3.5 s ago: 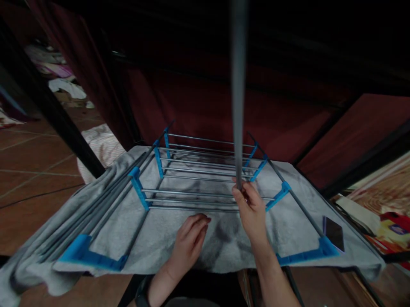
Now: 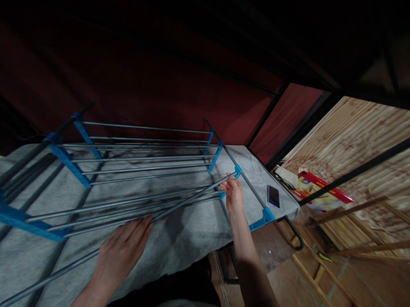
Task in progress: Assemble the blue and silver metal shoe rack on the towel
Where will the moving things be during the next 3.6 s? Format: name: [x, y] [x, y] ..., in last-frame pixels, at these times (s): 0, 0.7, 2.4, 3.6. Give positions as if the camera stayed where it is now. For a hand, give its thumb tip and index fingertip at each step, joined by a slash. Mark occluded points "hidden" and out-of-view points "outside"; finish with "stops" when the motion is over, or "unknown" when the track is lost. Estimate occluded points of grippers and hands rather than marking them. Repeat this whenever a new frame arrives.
silver metal rod: [168, 211] [168, 208] [172, 244] [160, 269]
left hand: [146, 232]/[156, 216] [147, 226]/[152, 215] [135, 264]/[145, 255] [125, 292]/[133, 284]
right hand: [228, 178]/[228, 177] [228, 178]/[229, 177] [203, 243]/[204, 235] [206, 251]/[203, 249]

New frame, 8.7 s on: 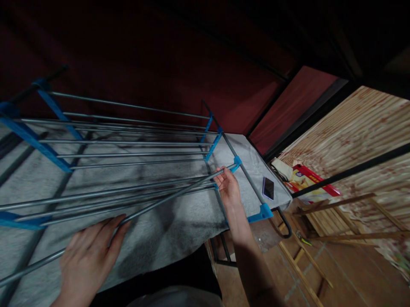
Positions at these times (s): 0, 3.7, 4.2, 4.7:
silver metal rod: [160, 202] [129, 182] [129, 175] [129, 175]
blue and silver shoe rack: [144, 162] [146, 172] [149, 169] [150, 169]
left hand: [125, 232]/[129, 214] outside outside outside

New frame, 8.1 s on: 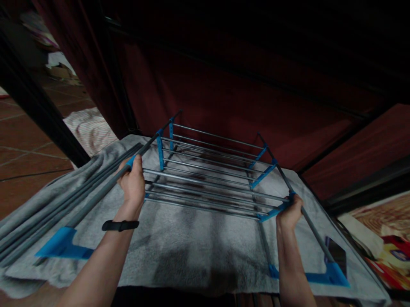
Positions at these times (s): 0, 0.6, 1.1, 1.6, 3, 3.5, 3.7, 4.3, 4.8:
silver metal rod: hidden hidden hidden [74, 197] hidden [181, 287] [187, 288] [184, 280] [180, 285]
left hand: [138, 157]/[139, 161] [153, 186]/[152, 181] [93, 298]/[106, 287] [67, 229]/[71, 223] unknown

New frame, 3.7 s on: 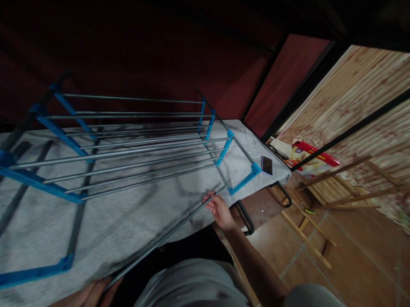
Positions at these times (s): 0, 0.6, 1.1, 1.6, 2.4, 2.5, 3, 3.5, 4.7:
silver metal rod: [163, 239] [160, 237] [157, 241] [176, 222] [175, 211] [174, 209] [176, 203] [181, 162] [168, 197]
right hand: [212, 195]/[211, 195] [214, 197]/[215, 199] [212, 202]/[211, 201] [212, 197]/[212, 197] [211, 196]/[212, 196] [210, 197]/[210, 196] [181, 203]/[180, 200] [163, 177]/[158, 174] [180, 196]/[174, 192]

